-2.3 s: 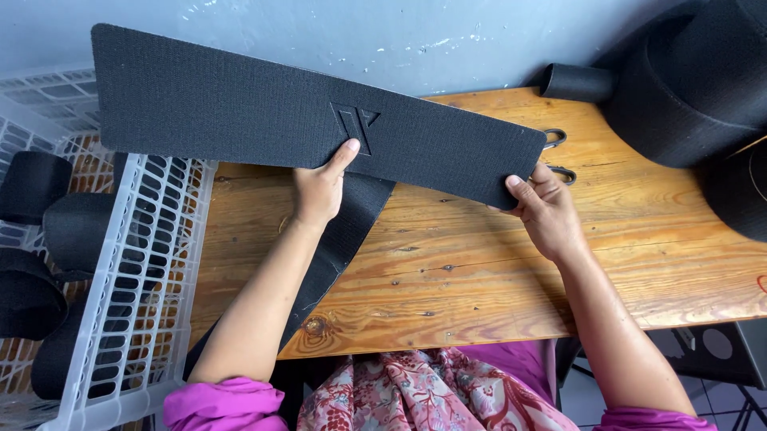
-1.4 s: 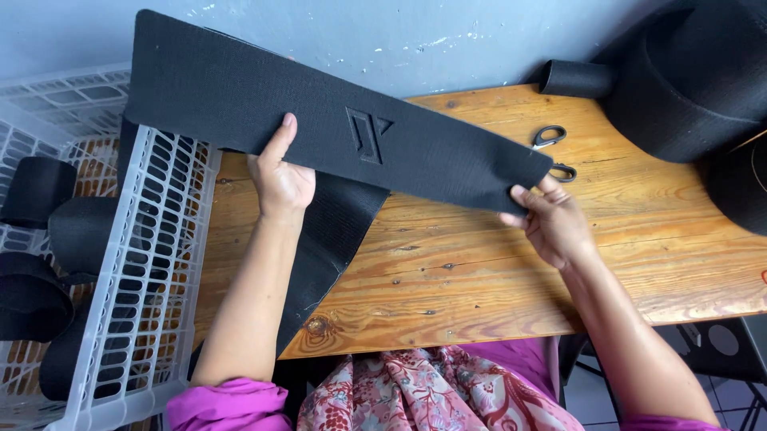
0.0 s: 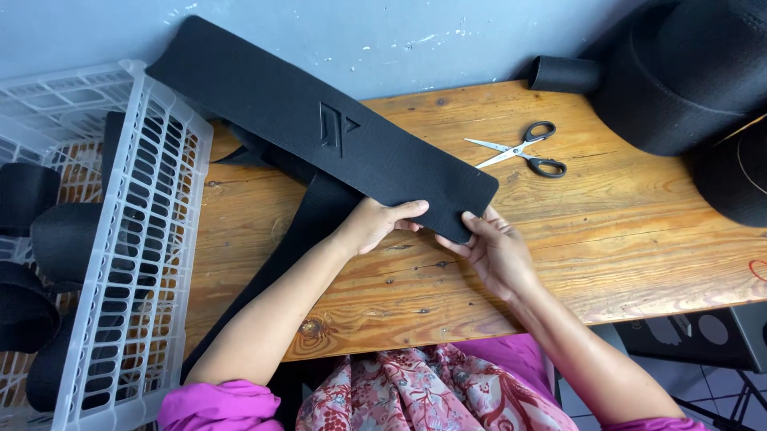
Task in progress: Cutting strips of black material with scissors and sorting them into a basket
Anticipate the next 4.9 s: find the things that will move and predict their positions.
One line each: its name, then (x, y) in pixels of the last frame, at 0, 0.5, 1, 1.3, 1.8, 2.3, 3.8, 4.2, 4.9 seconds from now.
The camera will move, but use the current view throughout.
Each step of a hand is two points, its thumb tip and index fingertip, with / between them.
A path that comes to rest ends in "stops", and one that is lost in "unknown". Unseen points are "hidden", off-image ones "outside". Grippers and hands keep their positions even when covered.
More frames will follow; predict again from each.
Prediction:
stacked black strips with cut-out logo: (326, 129) (317, 126) (321, 127) (316, 129) (310, 126) (298, 126) (292, 130) stops
left hand: (424, 206)/(424, 190) (421, 200)/(420, 186) (424, 203)/(421, 189) (422, 201)/(417, 183) (416, 204)/(411, 183) (414, 193)/(408, 166) (408, 183)/(397, 165) stops
right hand: (462, 213)/(457, 193) (464, 226)/(459, 204) (457, 227)/(457, 211) (455, 226)/(455, 221) (473, 192)/(470, 208) (463, 179)/(457, 197) (453, 172)/(454, 191) (452, 176)/(453, 189) (460, 171)/(445, 167)

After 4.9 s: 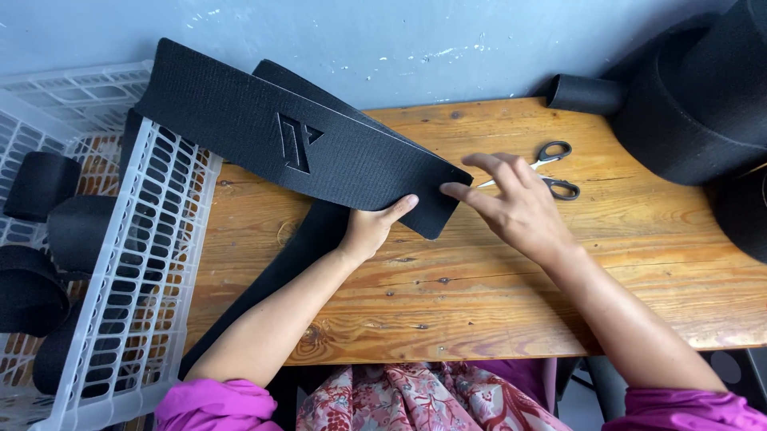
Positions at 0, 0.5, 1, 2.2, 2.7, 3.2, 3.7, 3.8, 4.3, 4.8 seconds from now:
right hand: (466, 190)/(451, 185) (458, 188)/(461, 186) (505, 385)/(518, 392) (468, 180)/(466, 182) (475, 173)/(468, 177) (468, 181)/(466, 181) (492, 170)/(489, 168) (529, 165)/(528, 155) (543, 195)/(543, 174) (549, 189)/(549, 157)

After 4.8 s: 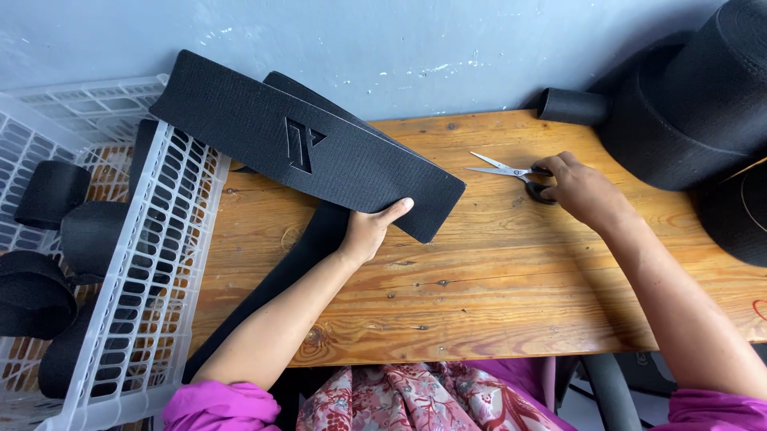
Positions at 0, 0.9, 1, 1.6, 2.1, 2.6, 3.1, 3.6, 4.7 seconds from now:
right hand: (543, 196)/(542, 166) (436, 224)/(438, 227) (436, 225)/(439, 227) (430, 230)/(436, 230) (450, 209)/(443, 219) (449, 209)/(446, 220) (449, 204)/(444, 216) (448, 207)/(444, 216) (546, 196)/(552, 172)

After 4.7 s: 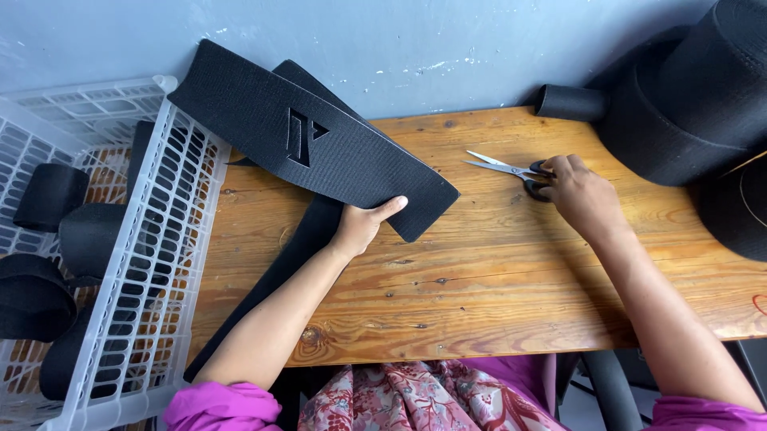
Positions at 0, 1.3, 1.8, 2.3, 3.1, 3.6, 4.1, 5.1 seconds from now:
stacked black strips with cut-out logo: (306, 139) (306, 137) (307, 136) (308, 137) (309, 137) (315, 136) (326, 136) (419, 195)
black-handled scissors: (519, 172) (466, 222) (465, 217) (465, 215) (465, 216) (482, 224) (536, 200) (507, 208)
left hand: (406, 200)/(395, 180) (410, 198)/(398, 178) (411, 199)/(399, 178) (411, 199)/(398, 178) (411, 199)/(398, 177) (413, 202)/(403, 183) (415, 212)/(410, 194) (354, 163)/(394, 164)
right hand: (544, 193)/(549, 169) (472, 240)/(457, 253) (469, 236)/(458, 245) (464, 237)/(461, 248) (465, 239)/(469, 256) (488, 246)/(493, 250) (558, 212)/(563, 213) (455, 207)/(449, 181)

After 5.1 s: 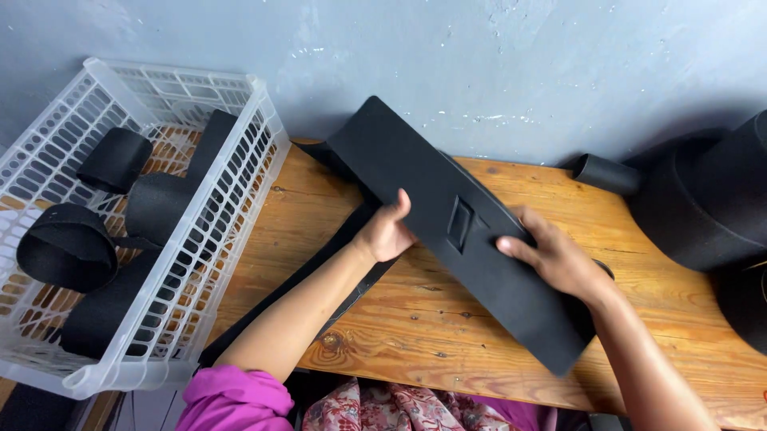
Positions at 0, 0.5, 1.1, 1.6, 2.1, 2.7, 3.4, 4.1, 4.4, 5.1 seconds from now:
stacked black strips with cut-out logo: (461, 227) (503, 275) (496, 282) (495, 314) stops
left hand: (406, 186)/(440, 195) (416, 182)/(403, 144) (437, 201)/(438, 186) (448, 212)/(442, 191) (446, 209)/(446, 217) (448, 205)/(453, 199) (444, 199)/(456, 194) (449, 204)/(454, 193) (444, 205)/(449, 187) (451, 204)/(453, 201)
right hand: (497, 245)/(495, 221) (535, 294)/(541, 286) (467, 198)/(460, 183) (467, 203)/(475, 211) (476, 201)/(482, 210) (468, 204)/(474, 213) (478, 196)/(477, 199) stops

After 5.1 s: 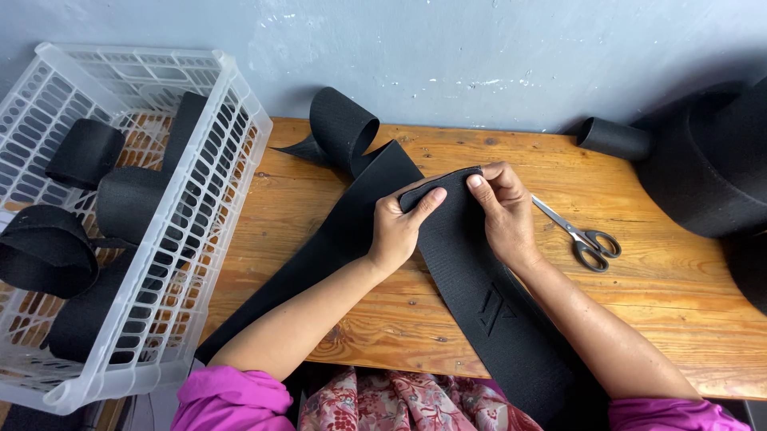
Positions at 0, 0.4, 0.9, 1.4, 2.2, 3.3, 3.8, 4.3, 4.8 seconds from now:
left hand: (445, 189)/(448, 185) (450, 193)/(449, 178) (445, 191)/(444, 174) (449, 188)/(448, 175) (448, 188)/(449, 176) (446, 184)/(450, 170) (451, 184)/(457, 170) (448, 183)/(451, 172) (446, 185)/(451, 174)
right hand: (474, 176)/(473, 180) (471, 178)/(472, 181) (470, 180)/(470, 185) (468, 180)/(469, 185) (467, 180)/(469, 180) (462, 182)/(464, 178) (462, 185)/(463, 180) (488, 196)/(492, 187) (575, 242)/(598, 228)

